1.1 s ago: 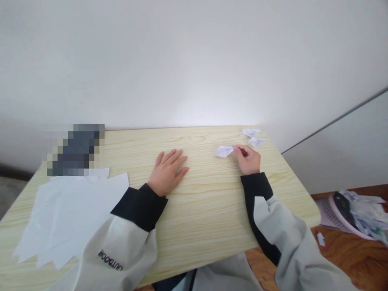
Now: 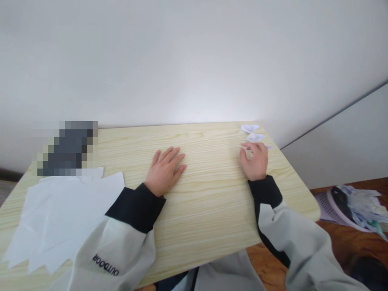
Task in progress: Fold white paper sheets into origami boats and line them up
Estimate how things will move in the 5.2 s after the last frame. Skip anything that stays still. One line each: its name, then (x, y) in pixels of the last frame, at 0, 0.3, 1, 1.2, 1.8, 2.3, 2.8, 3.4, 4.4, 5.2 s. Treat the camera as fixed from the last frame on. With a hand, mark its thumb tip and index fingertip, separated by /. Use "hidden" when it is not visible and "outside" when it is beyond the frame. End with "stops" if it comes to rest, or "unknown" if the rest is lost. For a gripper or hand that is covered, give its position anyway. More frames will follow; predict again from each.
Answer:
white paper sheet: (89, 212) (89, 212) (86, 206) (84, 205) (126, 160) (184, 156) (185, 151) (184, 155) (184, 162) (184, 162)
left hand: (184, 165)/(185, 156) (176, 169)/(181, 162) (119, 184)/(116, 179) (107, 191)/(106, 178) (145, 169)/(163, 161) (178, 164)/(186, 170) (180, 163)/(186, 165) (178, 158)/(171, 147) (175, 153)/(177, 153) (178, 156)/(178, 151)
right hand: (244, 149)/(242, 145) (208, 157)/(203, 156) (189, 158)/(186, 159) (189, 158)/(186, 159) (191, 156)/(187, 153) (199, 146)/(196, 144) (197, 149)/(198, 140) (195, 152)/(194, 148) (196, 154)/(191, 157) (195, 156)/(190, 151)

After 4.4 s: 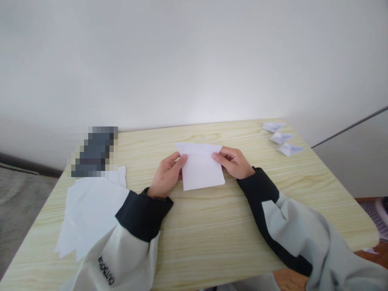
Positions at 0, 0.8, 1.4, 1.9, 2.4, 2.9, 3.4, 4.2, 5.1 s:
white paper sheet: (201, 166) (201, 166) (201, 167) (201, 166) (202, 166) (202, 166) (202, 167) (202, 169) (204, 177)
left hand: (191, 156)/(192, 155) (194, 159)/(193, 153) (195, 159)/(193, 154) (196, 161)/(193, 154) (197, 162)/(193, 154) (197, 162)/(193, 155) (197, 160)/(195, 156) (195, 157)/(194, 159) (201, 164)/(200, 166)
right hand: (213, 156)/(207, 159) (211, 158)/(206, 152) (211, 158)/(205, 153) (210, 158)/(205, 153) (211, 157)/(206, 152) (210, 158)/(206, 152) (210, 159)/(205, 153) (210, 160)/(205, 154) (205, 164)/(204, 166)

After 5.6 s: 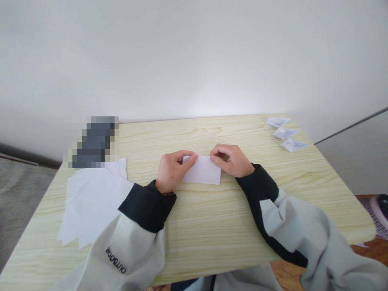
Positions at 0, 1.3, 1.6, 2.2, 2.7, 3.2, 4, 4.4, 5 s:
white paper sheet: (202, 170) (204, 171) (209, 171) (211, 170) (206, 167) (204, 164) stops
left hand: (198, 156)/(197, 158) (200, 158)/(199, 160) (197, 160)/(199, 161) (192, 156)/(195, 153) (193, 156)/(194, 158) (196, 159)/(197, 153) (200, 165)/(198, 150) stops
right hand: (212, 159)/(212, 162) (205, 161)/(204, 165) (209, 161)/(208, 164) (212, 158)/(211, 163) (212, 152)/(210, 157) (209, 152)/(212, 153) (211, 160)/(202, 157) stops

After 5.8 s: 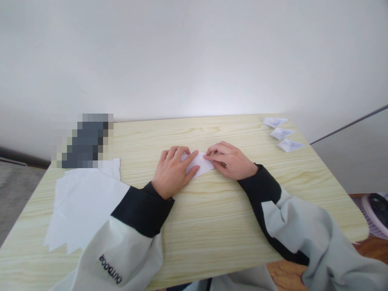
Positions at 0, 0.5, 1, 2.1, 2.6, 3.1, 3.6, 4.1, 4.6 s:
white paper sheet: (198, 164) (198, 164) (200, 164) (199, 174) (198, 175) (199, 177) (203, 176) (203, 178) (205, 174)
left hand: (198, 166)/(198, 153) (199, 166)/(199, 153) (198, 159)/(196, 154) (199, 160)/(200, 162) (198, 161)/(198, 165) stops
right hand: (212, 161)/(203, 161) (208, 160)/(203, 157) (210, 158)/(212, 159) (202, 161)/(202, 163) (213, 164)/(213, 169) (213, 162)/(212, 167) (210, 165)/(212, 170) (210, 165)/(212, 169) (210, 160)/(211, 162)

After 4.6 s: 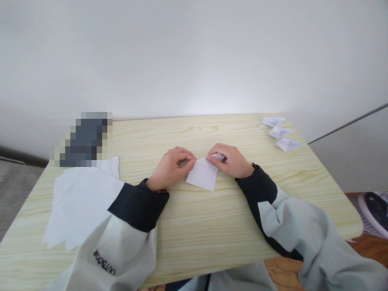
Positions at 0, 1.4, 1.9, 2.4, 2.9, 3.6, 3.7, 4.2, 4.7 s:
white paper sheet: (203, 173) (204, 160) (201, 147) stops
left hand: (195, 161)/(195, 167) (193, 159)/(197, 156) (193, 161)/(197, 154) (197, 165)/(200, 157) (196, 165)/(199, 155) (195, 164)/(199, 157) (194, 163)/(200, 155) (195, 164)/(202, 157) (194, 164)/(202, 158)
right hand: (208, 159)/(209, 161) (208, 157)/(207, 154) (207, 156)/(207, 157) (210, 151)/(209, 152) (208, 152)/(210, 156) (207, 150)/(213, 153) (208, 150)/(212, 153) (209, 150)/(211, 150) (209, 149)/(211, 150)

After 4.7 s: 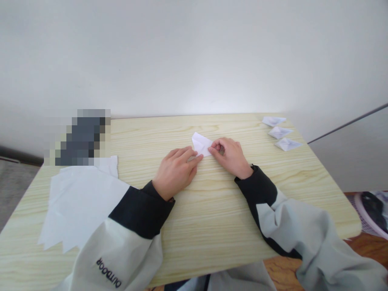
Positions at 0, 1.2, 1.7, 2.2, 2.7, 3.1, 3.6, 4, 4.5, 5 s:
right hand: (210, 149)/(212, 149) (211, 150)/(211, 148) (218, 152)/(213, 141) (213, 153)/(213, 143) (217, 153)/(211, 146) (207, 155)/(212, 148) stops

